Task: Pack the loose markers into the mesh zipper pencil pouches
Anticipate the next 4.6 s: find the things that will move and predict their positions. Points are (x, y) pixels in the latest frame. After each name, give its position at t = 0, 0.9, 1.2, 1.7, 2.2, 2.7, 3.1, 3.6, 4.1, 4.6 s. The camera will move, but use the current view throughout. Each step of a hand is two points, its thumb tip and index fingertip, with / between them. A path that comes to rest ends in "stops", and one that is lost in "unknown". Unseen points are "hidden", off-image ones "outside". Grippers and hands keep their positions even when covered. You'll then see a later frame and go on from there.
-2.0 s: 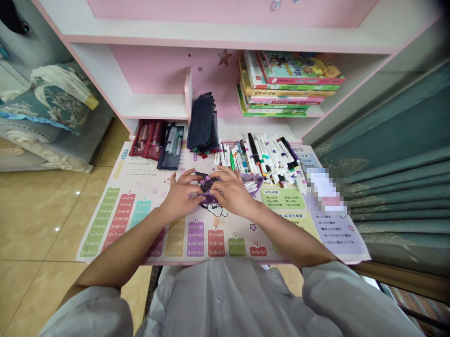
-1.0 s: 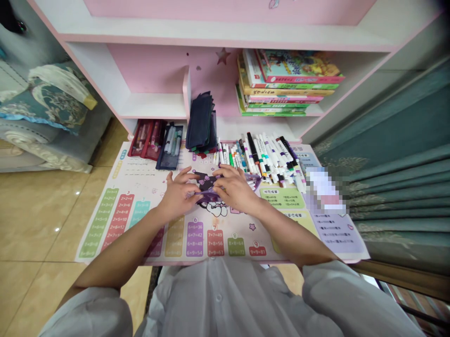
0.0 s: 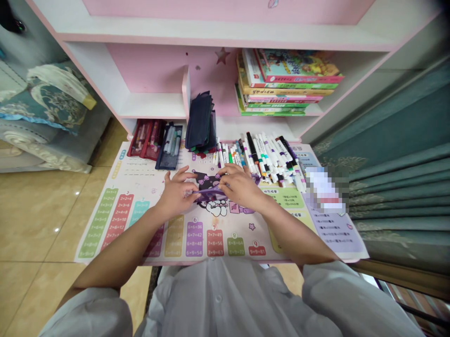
right hand: (220, 184)/(221, 193) (224, 182)/(227, 192) (226, 181)/(229, 191) (231, 180)/(233, 189) (236, 178)/(239, 188) (239, 178)/(241, 187) (241, 177)/(244, 185) (246, 175)/(251, 184) (250, 174)/(255, 181) (253, 174)/(258, 181)

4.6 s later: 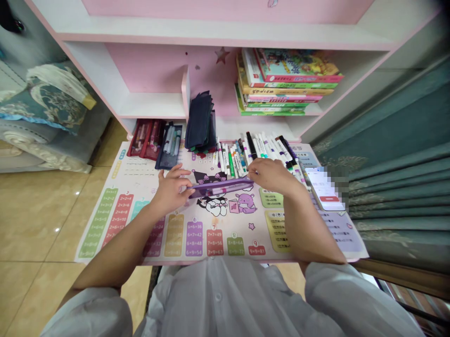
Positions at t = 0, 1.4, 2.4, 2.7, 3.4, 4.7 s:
purple mesh zipper pouch: (222, 187) (223, 186) (247, 194) (216, 193) (161, 142) (172, 151)
left hand: (192, 189)/(190, 193) (191, 190)/(189, 193) (207, 187)/(208, 190) (167, 195)/(169, 198) (147, 150)/(153, 153) (186, 133)/(185, 141)
right hand: (252, 173)/(258, 181) (264, 169)/(266, 178) (263, 169)/(259, 176) (241, 165)/(241, 165) (200, 199)/(198, 200) (201, 196)/(199, 197)

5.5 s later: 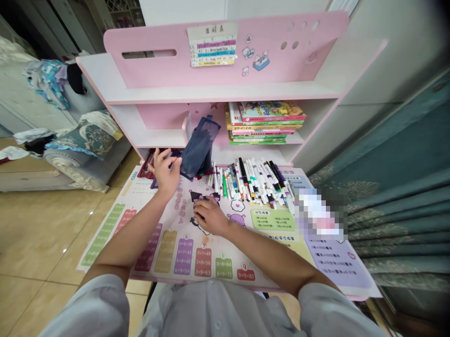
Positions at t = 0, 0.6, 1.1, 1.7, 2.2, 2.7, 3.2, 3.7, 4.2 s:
navy mesh zipper pouch: (199, 148) (213, 201) (212, 208) (214, 210) stops
left hand: (178, 159)/(178, 163) (187, 205)/(187, 208) (187, 208)/(185, 211) (206, 204)/(204, 206) (225, 199)/(223, 207) (223, 204)/(220, 209) (221, 205)/(218, 210) stops
right hand: (195, 215)/(193, 216) (199, 217)/(196, 212) (230, 202)/(230, 198) (229, 206)/(230, 208) (229, 209)/(231, 211) stops

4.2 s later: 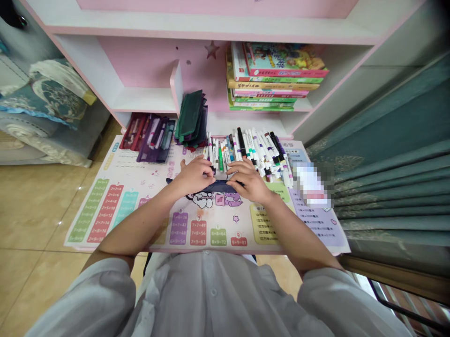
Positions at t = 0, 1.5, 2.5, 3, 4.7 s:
left hand: (213, 179)/(211, 183) (203, 177)/(198, 183) (194, 176)/(188, 180) (189, 174)/(185, 178) (177, 170)/(174, 172)

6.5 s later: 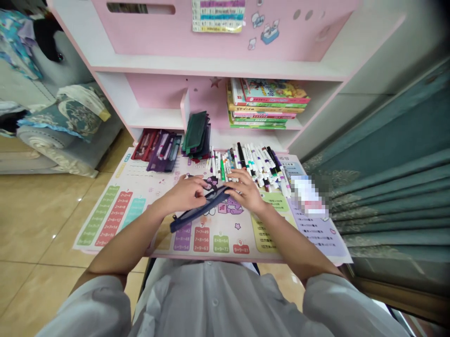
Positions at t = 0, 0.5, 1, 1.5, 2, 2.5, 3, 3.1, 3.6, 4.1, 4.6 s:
navy mesh zipper pouch: (201, 209) (205, 198) (204, 195) stops
white marker with purple band: hidden hidden hidden hidden (219, 156) (202, 178) (204, 180) (204, 182) (201, 186) stops
left hand: (203, 199)/(197, 205) (201, 193)/(200, 200) (199, 191)/(198, 199) stops
right hand: (225, 191)/(223, 187) (209, 188)/(215, 194) (218, 167)/(220, 173) (213, 168)/(220, 165) (222, 164)/(224, 166) (209, 188)/(213, 191) (208, 189)/(214, 192) (206, 189)/(210, 191) (212, 170)/(213, 173) (221, 171)/(226, 169) (219, 170)/(221, 170)

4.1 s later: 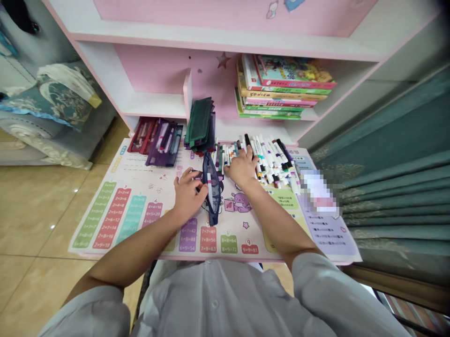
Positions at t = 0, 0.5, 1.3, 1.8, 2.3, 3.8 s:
white marker with dark print: hidden (226, 156) (210, 179) (210, 178) (212, 182) (212, 182)
right hand: (227, 166)/(232, 163) (226, 165)/(227, 165) (210, 189)/(212, 185) (211, 179)/(212, 182) (261, 153)/(264, 150) (219, 180)/(223, 185)

